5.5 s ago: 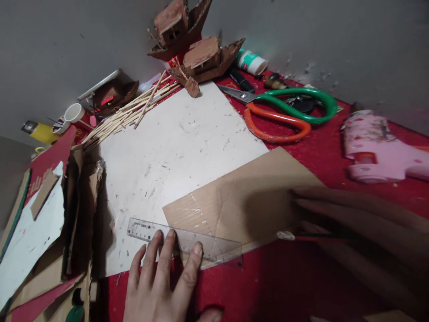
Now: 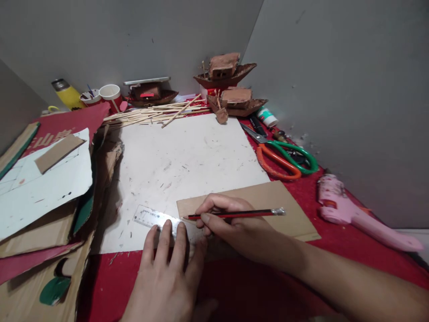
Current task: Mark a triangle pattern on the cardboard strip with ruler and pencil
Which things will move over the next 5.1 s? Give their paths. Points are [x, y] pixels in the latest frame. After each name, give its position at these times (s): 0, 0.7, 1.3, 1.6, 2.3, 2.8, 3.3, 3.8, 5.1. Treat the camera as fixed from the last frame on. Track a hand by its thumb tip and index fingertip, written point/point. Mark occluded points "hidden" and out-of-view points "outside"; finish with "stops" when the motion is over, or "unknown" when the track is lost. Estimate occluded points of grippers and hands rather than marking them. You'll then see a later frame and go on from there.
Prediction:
clear plastic ruler: [174, 226] [174, 229] [176, 228] [176, 227] [176, 228] [181, 229] [183, 229] [183, 228] [179, 253]
brown cardboard strip: [245, 216] [245, 216] [245, 216] [245, 216] [245, 216] [245, 216] [245, 216] [245, 216] [253, 254]
red and black pencil: [235, 214] [248, 196] [241, 208] [232, 217] [236, 211] [238, 208] [248, 216] [256, 217] [248, 214]
left hand: [212, 295]/[204, 236] [210, 292]/[205, 239] [197, 282]/[202, 237] [197, 286]/[204, 239] [201, 286]/[204, 238] [199, 283]/[203, 238] [201, 283]/[204, 237] [201, 282]/[204, 237] [185, 266]/[179, 238]
right hand: [202, 215]/[198, 223] [208, 197]/[209, 202] [208, 212]/[208, 219] [204, 217]/[201, 227] unknown

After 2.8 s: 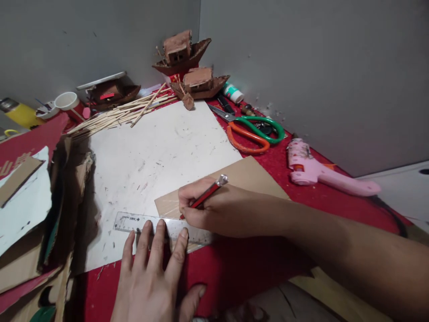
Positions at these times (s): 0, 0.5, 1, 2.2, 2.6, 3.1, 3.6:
clear plastic ruler: [163, 229] [165, 228] [165, 227] [163, 254] [162, 254] [109, 222] [148, 243]
brown cardboard strip: [223, 201] [223, 201] [223, 201] [232, 236] [239, 237] [217, 231] [228, 235]
red and black pencil: [204, 198] [214, 204] [220, 204] [219, 199] [254, 192] [250, 197] [255, 177]
left hand: [188, 277]/[184, 233] [190, 276]/[184, 231] [189, 275]/[184, 232] [172, 264]/[161, 239] [157, 256]/[156, 265] [100, 249]/[115, 225] [129, 235]/[103, 189]
right hand: [195, 212]/[198, 221] [207, 216]/[217, 219] [216, 215]/[224, 219] [200, 218]/[195, 202] [211, 214]/[220, 205] [215, 198]/[222, 197] [226, 174]/[210, 155]

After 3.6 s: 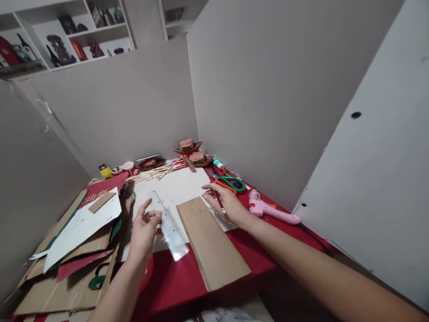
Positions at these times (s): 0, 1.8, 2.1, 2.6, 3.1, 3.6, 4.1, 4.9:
clear plastic ruler: [169, 227] hidden [204, 217] [192, 217] [188, 241] [187, 240] [199, 241] [199, 238]
red and black pencil: [218, 200] hidden [251, 240] [232, 246] [241, 244] [243, 248] [242, 249] [241, 245]
left hand: [164, 213]/[153, 200] [174, 212]/[173, 207] [176, 221]/[175, 212] [184, 206]/[177, 204] [182, 212]/[171, 207] [184, 212]/[174, 208] [190, 213]/[175, 207] [199, 247]/[198, 222]

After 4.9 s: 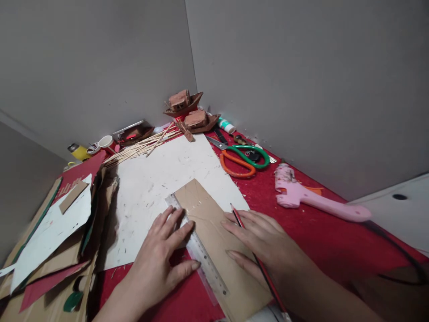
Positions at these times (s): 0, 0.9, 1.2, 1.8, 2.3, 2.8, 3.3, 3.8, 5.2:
clear plastic ruler: [194, 246] [199, 236] [197, 232] [195, 230] [197, 230] [196, 232] [186, 238] [187, 239] [195, 238]
red and black pencil: [257, 257] [249, 238] [245, 229] [246, 225] [246, 224] [246, 225] [254, 232] [263, 254] [252, 232]
left hand: [195, 260]/[192, 223] [204, 251]/[187, 215] [201, 247]/[186, 214] [198, 246]/[189, 212] [204, 257]/[198, 216] [195, 245]/[194, 213] [180, 231]/[177, 212] [178, 230]/[169, 206] [197, 244]/[182, 206]
right hand: [232, 245]/[223, 227] [233, 242]/[224, 226] [236, 240]/[223, 224] [236, 244]/[227, 229] [237, 242]/[225, 228] [238, 238]/[226, 224] [238, 240]/[229, 220] [237, 236]/[229, 218] [237, 242]/[225, 224]

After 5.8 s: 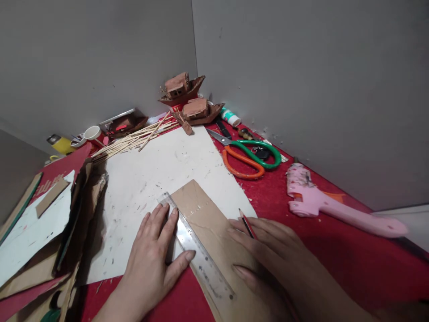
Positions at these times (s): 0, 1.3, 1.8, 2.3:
clear plastic ruler: [192, 245] [205, 259] [199, 244] [192, 246]
brown cardboard strip: [216, 246] [235, 235] [231, 233] [229, 238]
red and black pencil: [254, 238] [268, 245] [267, 235] [278, 244]
left hand: [187, 250]/[179, 211] [197, 273]/[183, 230] [199, 277]/[183, 227] [193, 276]/[179, 227]
right hand: [242, 261]/[226, 234] [270, 247]/[241, 252] [272, 254]/[244, 249] [276, 280]/[249, 256]

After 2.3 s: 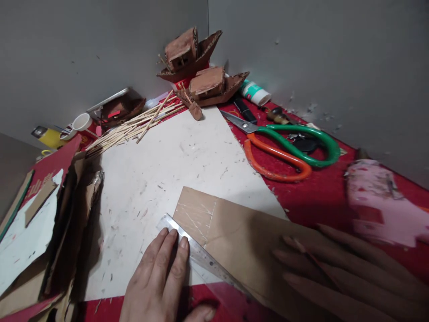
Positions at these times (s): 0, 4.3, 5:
clear plastic ruler: [203, 266] [211, 260] [210, 257]
brown cardboard strip: [248, 250] [256, 260] [256, 260]
red and black pencil: [318, 267] hidden [229, 175]
left hand: [205, 303]/[186, 243] [209, 297]/[198, 250] [210, 295]/[199, 249]
right hand: [312, 309]/[279, 283] [227, 249]/[201, 244] [184, 191]/[199, 204]

